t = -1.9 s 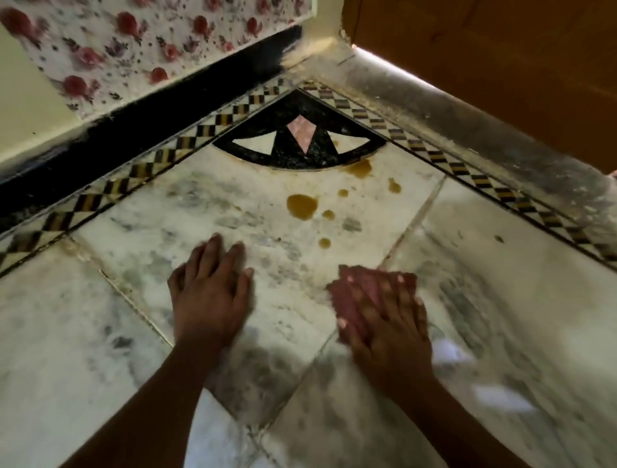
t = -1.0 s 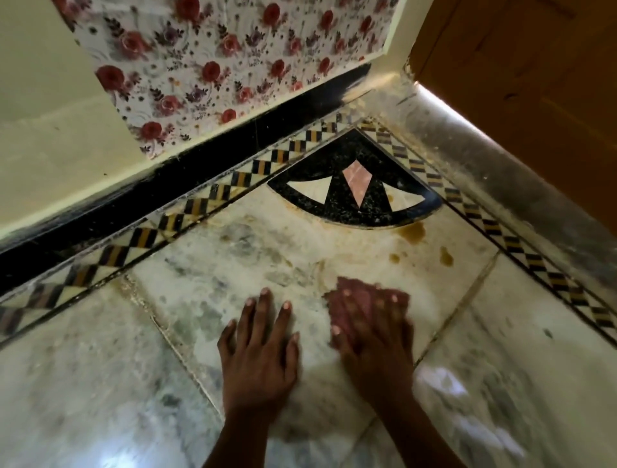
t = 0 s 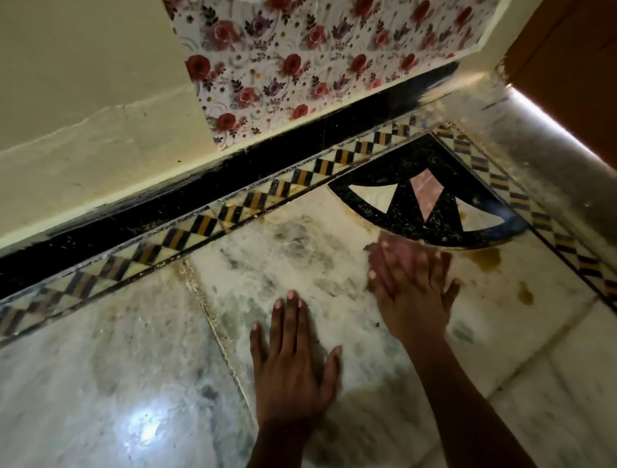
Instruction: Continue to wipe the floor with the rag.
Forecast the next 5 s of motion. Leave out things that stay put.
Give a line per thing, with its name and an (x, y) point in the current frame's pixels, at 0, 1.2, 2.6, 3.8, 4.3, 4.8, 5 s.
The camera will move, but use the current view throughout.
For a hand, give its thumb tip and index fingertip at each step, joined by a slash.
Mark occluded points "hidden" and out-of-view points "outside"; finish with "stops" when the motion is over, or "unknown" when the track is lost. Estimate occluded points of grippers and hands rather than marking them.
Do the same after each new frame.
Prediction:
maroon cloth rag: (407, 262) (363, 206) (385, 211) (476, 249) (486, 284) (510, 305) (453, 278)
right hand: (377, 275)/(394, 244) (347, 221)/(349, 194) (363, 231)/(359, 205) (443, 246)/(463, 223) (445, 281)/(467, 257) (469, 305)/(488, 282) (422, 290)/(419, 259)

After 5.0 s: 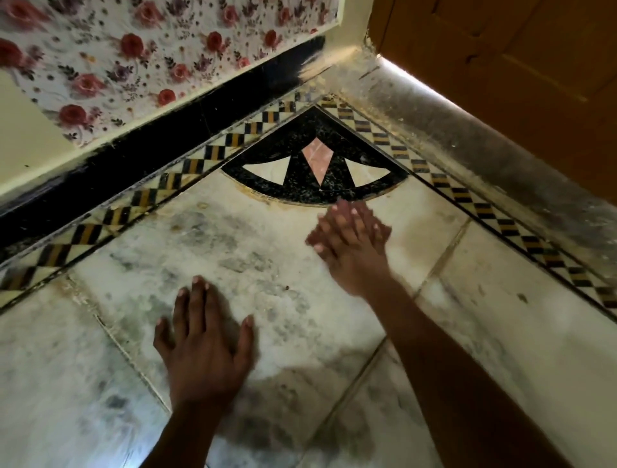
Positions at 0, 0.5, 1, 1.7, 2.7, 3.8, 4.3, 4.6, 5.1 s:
maroon cloth rag: (348, 227) (351, 228) (422, 252) (419, 243) (478, 299) (518, 330) (597, 358) (580, 314) (534, 311)
left hand: (245, 319)/(203, 286) (247, 320)/(212, 287) (333, 331)/(326, 287) (341, 306)/(332, 271) stops
right hand: (319, 243)/(320, 219) (323, 244)/(321, 219) (393, 259)/(391, 241) (393, 251)/(398, 227) (440, 296)/(463, 271) (472, 317)/(497, 294) (529, 341)/(563, 320) (539, 305)/(564, 283) (495, 299)/(518, 278)

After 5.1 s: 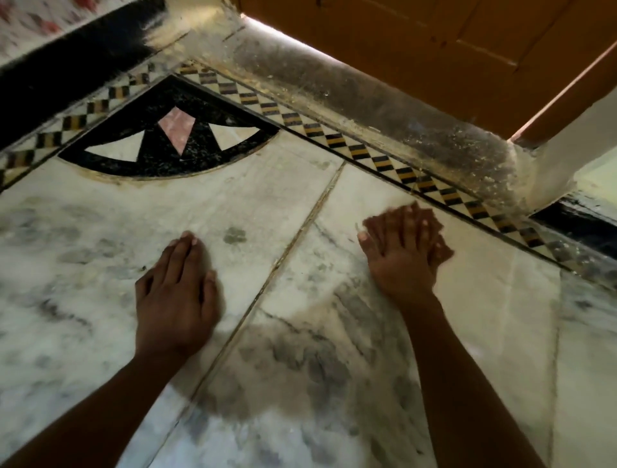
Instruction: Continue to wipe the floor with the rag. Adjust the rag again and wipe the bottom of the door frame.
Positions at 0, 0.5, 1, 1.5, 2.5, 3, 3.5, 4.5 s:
maroon cloth rag: (407, 234) (433, 286) (431, 294) (457, 296) (421, 308) (400, 255) hidden hidden
left hand: (209, 275)/(195, 242) (215, 274)/(202, 241) (302, 296)/(287, 259) (357, 307)/(342, 270) (354, 317)/(346, 280) (292, 254)/(330, 241) unknown
right hand: (367, 230)/(394, 208) (389, 278)/(419, 253) (400, 303)/(402, 268) (427, 307)/(427, 273) (410, 335)/(405, 291) (427, 269)/(400, 216) unknown

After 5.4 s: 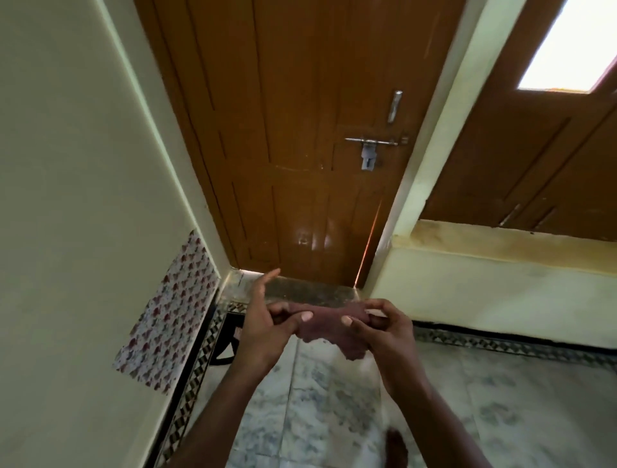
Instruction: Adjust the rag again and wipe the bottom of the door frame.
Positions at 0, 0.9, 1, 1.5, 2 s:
maroon cloth rag: (326, 325) (500, 239) (499, 228) (481, 208) (456, 214)
left hand: (308, 319)/(281, 272) (478, 231)/(486, 226) (484, 217)/(488, 214) (461, 210)/(469, 197) (442, 217)/(445, 205)
right hand: (347, 319)/(356, 305) (519, 240)/(528, 235) (515, 230)/(523, 226) (496, 203)/(497, 200) (468, 221)/(463, 207)

